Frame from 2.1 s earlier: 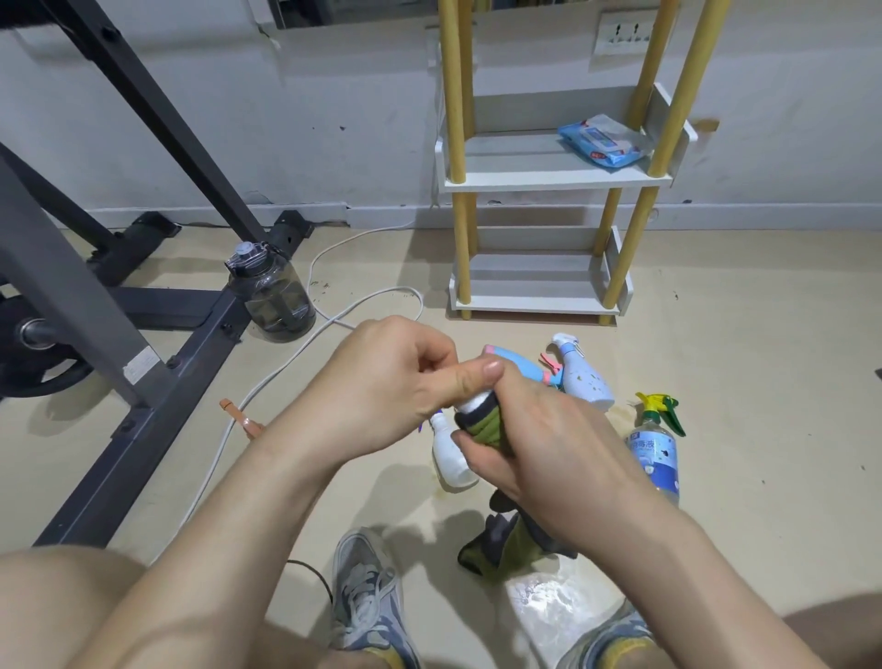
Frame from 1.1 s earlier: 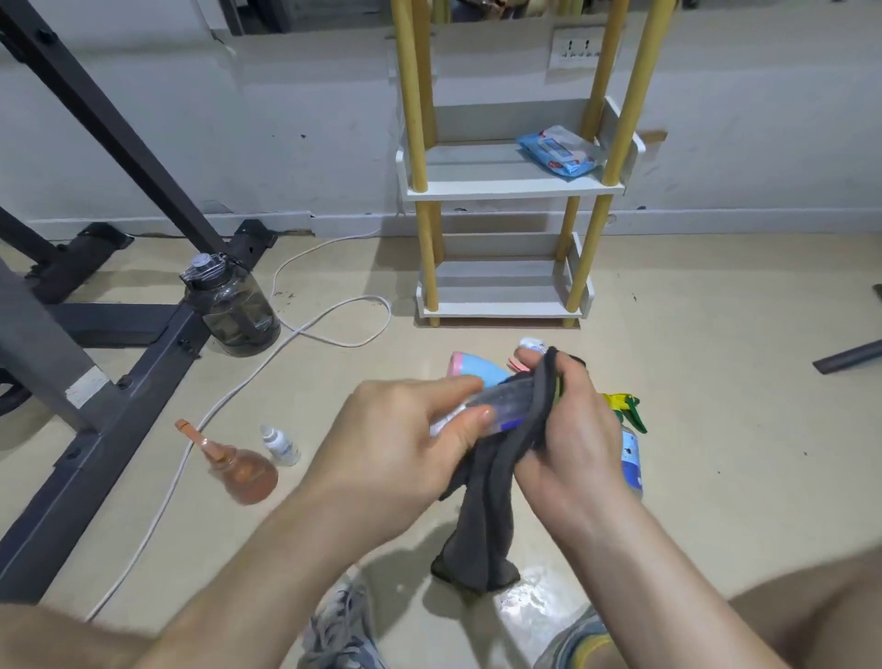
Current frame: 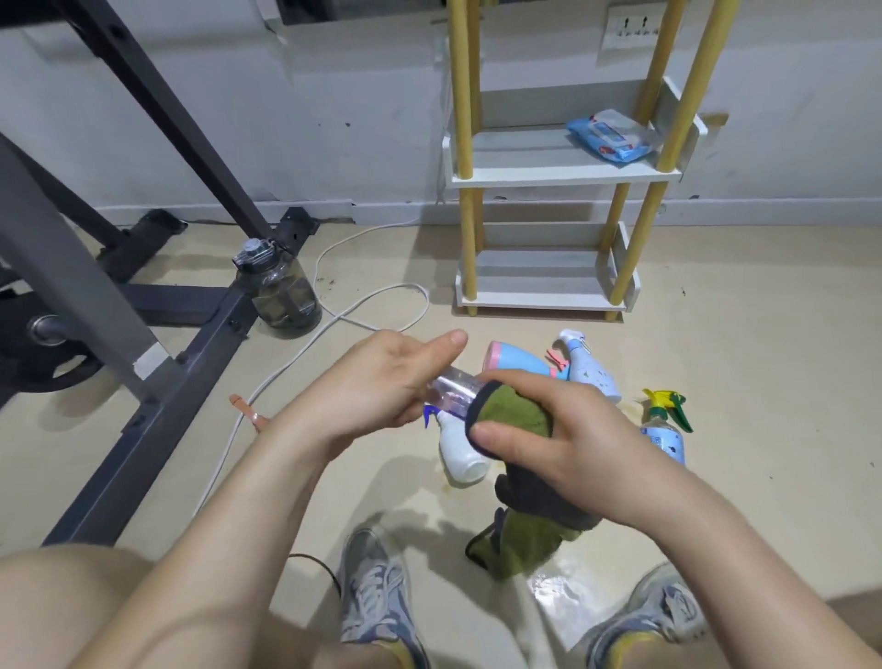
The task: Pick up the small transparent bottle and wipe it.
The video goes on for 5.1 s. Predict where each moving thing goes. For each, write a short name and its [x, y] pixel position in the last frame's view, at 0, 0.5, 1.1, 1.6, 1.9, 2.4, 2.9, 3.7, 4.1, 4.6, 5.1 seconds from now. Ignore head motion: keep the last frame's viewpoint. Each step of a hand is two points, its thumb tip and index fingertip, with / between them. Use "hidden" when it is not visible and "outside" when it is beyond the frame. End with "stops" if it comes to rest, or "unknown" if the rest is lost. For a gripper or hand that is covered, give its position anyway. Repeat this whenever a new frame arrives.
small transparent bottle with white cap: [460, 392] [484, 384] [532, 316] [385, 334] [365, 279] [303, 275] [299, 384] [313, 429] [331, 437] [308, 470] [279, 499]
green and grey cloth: [526, 486] [553, 476] [493, 499] [481, 468] [372, 406] [290, 400] [340, 417] [340, 452] [353, 469] [344, 485] [316, 510]
left hand: [470, 328]/[450, 402] [485, 337]/[459, 387] [523, 374]/[523, 319] [344, 246]/[356, 318] [330, 298]/[338, 268] [282, 308]/[284, 280] [293, 372]/[284, 376] [322, 423]/[313, 404] [311, 433]/[312, 435] [298, 474]/[290, 496] [263, 505]/[263, 510]
right hand: [469, 420]/[469, 406] [526, 344]/[525, 396] [521, 320]/[475, 326] [419, 255]/[456, 319] [422, 232]/[371, 249] [304, 296]/[277, 307] [314, 370]/[321, 382] [318, 403]/[325, 441] [365, 403]/[357, 423] [309, 441]/[327, 461] [283, 484]/[290, 490]

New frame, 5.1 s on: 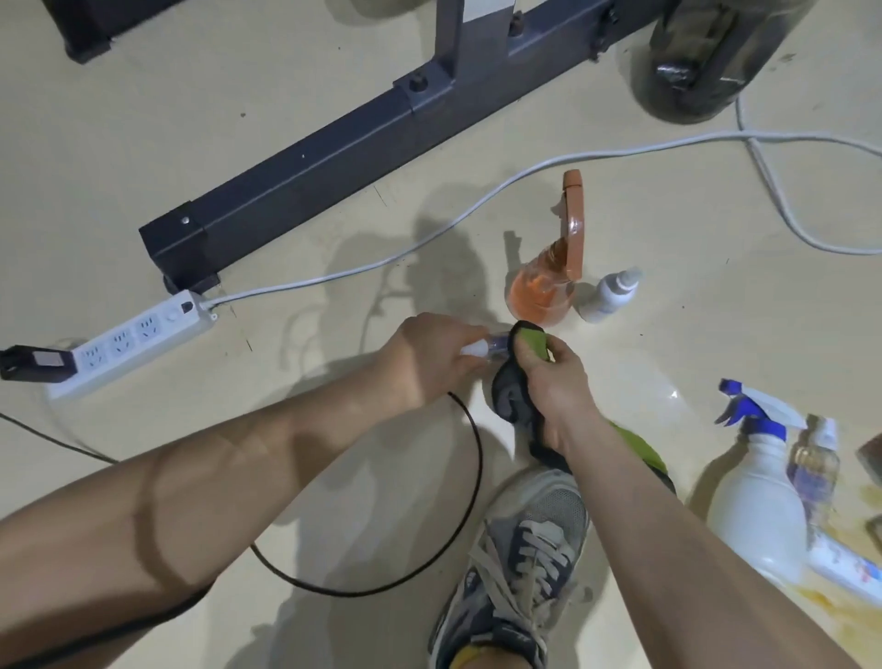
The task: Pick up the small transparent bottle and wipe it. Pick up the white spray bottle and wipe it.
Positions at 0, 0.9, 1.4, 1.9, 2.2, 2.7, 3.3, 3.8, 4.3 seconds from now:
small transparent bottle with white cap: [493, 346] [490, 340] [595, 362] [607, 322] [608, 346] [614, 327] stops
green and grey cloth: [521, 400] [531, 379] [613, 426] [654, 425] [758, 468] [723, 477] [564, 502] [520, 508] [646, 514]
left hand: [482, 354]/[472, 345] [473, 322]/[470, 356] [597, 365]/[629, 346] [604, 312]/[626, 318] [624, 315]/[634, 333] [652, 325]/[620, 316] [353, 574]/[392, 563] [470, 454]/[478, 492] [688, 516]/[600, 497]
right hand: [512, 335]/[509, 344] [537, 333]/[545, 293] [665, 366]/[644, 371] [697, 360]/[716, 385] [827, 367]/[800, 400] [768, 409]/[742, 427] [564, 475]/[556, 453] [497, 454]/[491, 395] [702, 585]/[764, 521]

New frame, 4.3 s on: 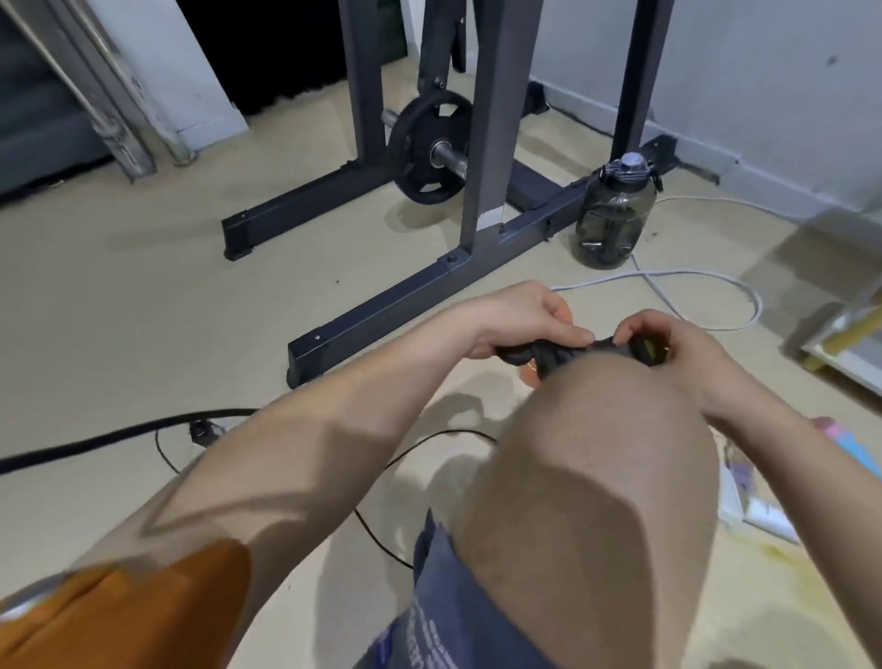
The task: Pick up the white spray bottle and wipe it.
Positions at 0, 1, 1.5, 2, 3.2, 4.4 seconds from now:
green and grey cloth: [579, 352] [762, 584] [769, 595] [777, 575] [724, 541] [866, 623]
white spray bottle with blue trigger: [714, 466] [714, 466] [722, 476] [725, 489] [751, 463] [846, 555]
left hand: [586, 343]/[563, 338] [704, 483]/[693, 506] [728, 487]/[683, 487] [743, 503]/[713, 508] [723, 494]/[730, 490] [828, 486]/[850, 492]
right hand: [603, 380]/[610, 351] [864, 567]/[830, 560] [806, 571]/[785, 554] [790, 527]/[794, 492] [733, 479]/[761, 475] [850, 519]/[813, 502]

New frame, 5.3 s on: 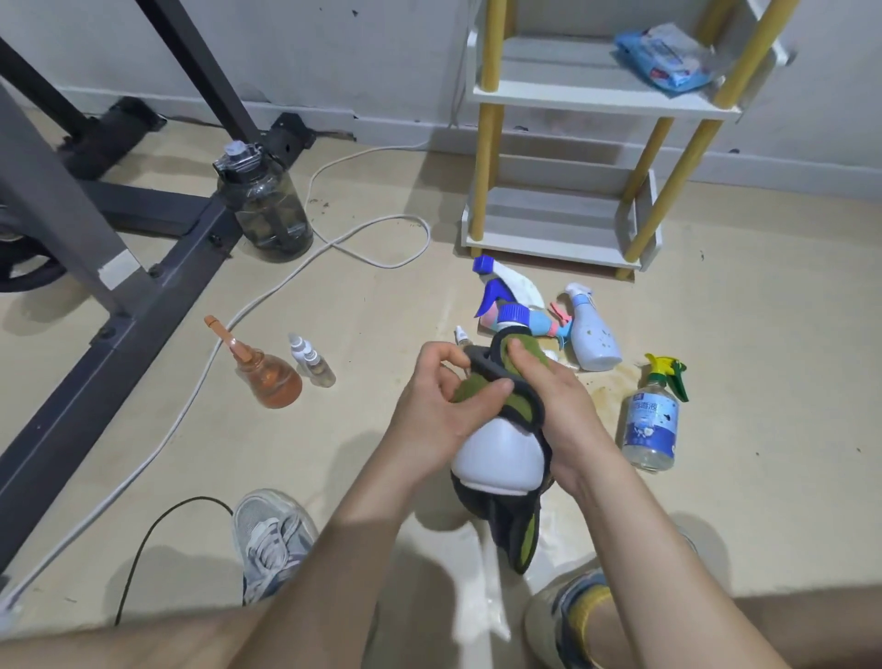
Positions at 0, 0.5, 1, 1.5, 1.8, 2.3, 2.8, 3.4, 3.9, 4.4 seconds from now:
green and grey cloth: [510, 407] [448, 381] [448, 468] [403, 424] [405, 426] [388, 447] [406, 439] [389, 456] [376, 330] [348, 378]
white spray bottle with blue trigger: [502, 421] [452, 415] [460, 376] [437, 414] [461, 412] [449, 447] [457, 411] [433, 399] [411, 404] [467, 395]
left hand: [507, 384]/[478, 374] [456, 369]/[457, 363] [455, 394]/[460, 348] [382, 327]/[371, 335] [355, 329]/[360, 345] [351, 314]/[368, 352] [384, 327]/[359, 365] [355, 335]/[342, 373] [370, 309]/[402, 322] [263, 293]/[292, 275]
right hand: [505, 342]/[478, 358] [464, 349]/[456, 356] [462, 383]/[455, 372] [455, 419]/[431, 413] [481, 408]/[446, 424] [465, 438]/[449, 462] [457, 436]/[459, 391] [469, 441]/[453, 350] [392, 432]/[407, 385] [456, 442]/[472, 375]

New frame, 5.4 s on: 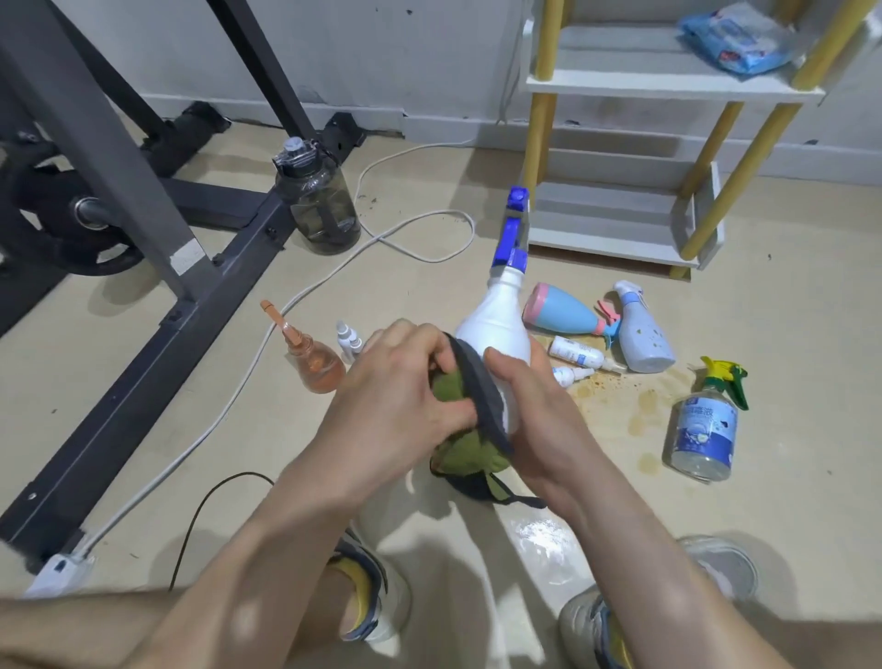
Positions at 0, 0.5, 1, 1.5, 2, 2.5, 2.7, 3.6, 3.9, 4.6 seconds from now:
green and grey cloth: [473, 421] [439, 420] [433, 430] [470, 426] [469, 435] [473, 425] [495, 403] [495, 484] [503, 461] [513, 417]
white spray bottle with blue trigger: [496, 334] [457, 325] [456, 351] [500, 333] [472, 343] [368, 337] [367, 339] [452, 392] [458, 428] [475, 452]
left hand: [476, 400]/[453, 370] [454, 355]/[434, 336] [393, 311]/[402, 359] [459, 336]/[488, 360] [443, 336]/[420, 374] [355, 291]/[357, 329] [348, 276]/[352, 293] [436, 293]/[449, 336] [475, 323]/[460, 373] [495, 370]/[492, 387]
right hand: [489, 352]/[487, 329] [444, 397]/[452, 327] [422, 393]/[434, 340] [477, 359]/[476, 343] [481, 375]/[458, 376] [538, 341]/[523, 395] [509, 327]/[489, 374] [488, 358]/[454, 386] [489, 331]/[476, 329] [519, 335]/[485, 358]

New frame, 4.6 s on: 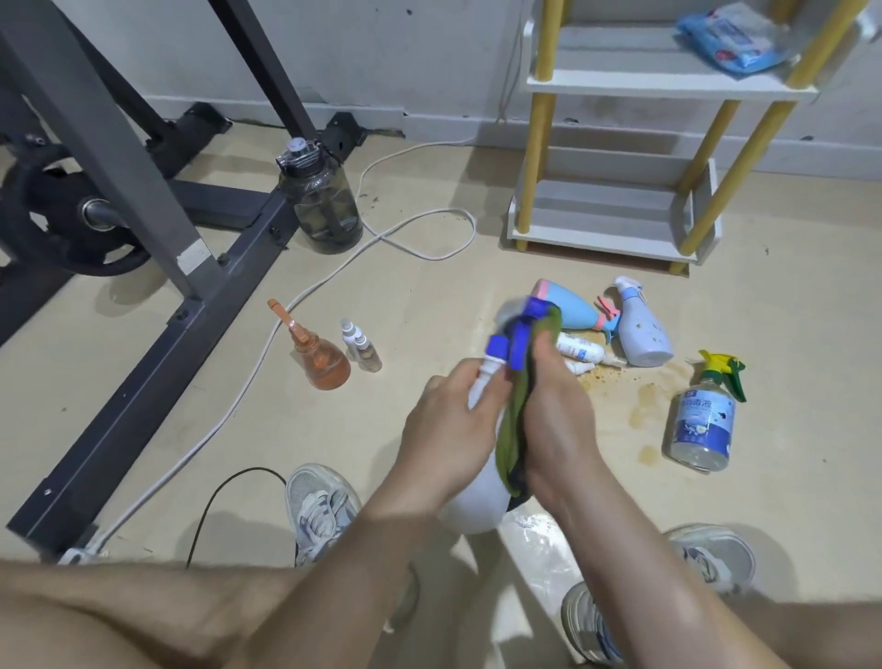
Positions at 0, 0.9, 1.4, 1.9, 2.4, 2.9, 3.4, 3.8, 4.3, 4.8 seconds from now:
green and grey cloth: [518, 407] [508, 449] [504, 382] [536, 422] [501, 312] [520, 339] [482, 441] [491, 459] [523, 334] [508, 475]
white spray bottle with blue trigger: [482, 441] [475, 371] [478, 374] [503, 391] [471, 333] [461, 345] [461, 324] [488, 340] [469, 339] [508, 355]
left hand: [500, 362]/[497, 380] [443, 272]/[451, 315] [491, 328]/[500, 340] [503, 344]/[509, 348] [491, 325]/[476, 311] [467, 314]/[463, 294] [483, 326]/[475, 285] [512, 327]/[480, 294] [497, 343]/[481, 308] [526, 349]/[506, 313]
right hand: [523, 329]/[491, 351] [513, 338]/[475, 370] [513, 310]/[510, 279] [550, 264]/[544, 271] [501, 309]/[491, 277] [483, 308]/[483, 257] [474, 315]/[471, 273] [530, 303]/[525, 263] [488, 322]/[481, 278] [541, 296]/[521, 284]

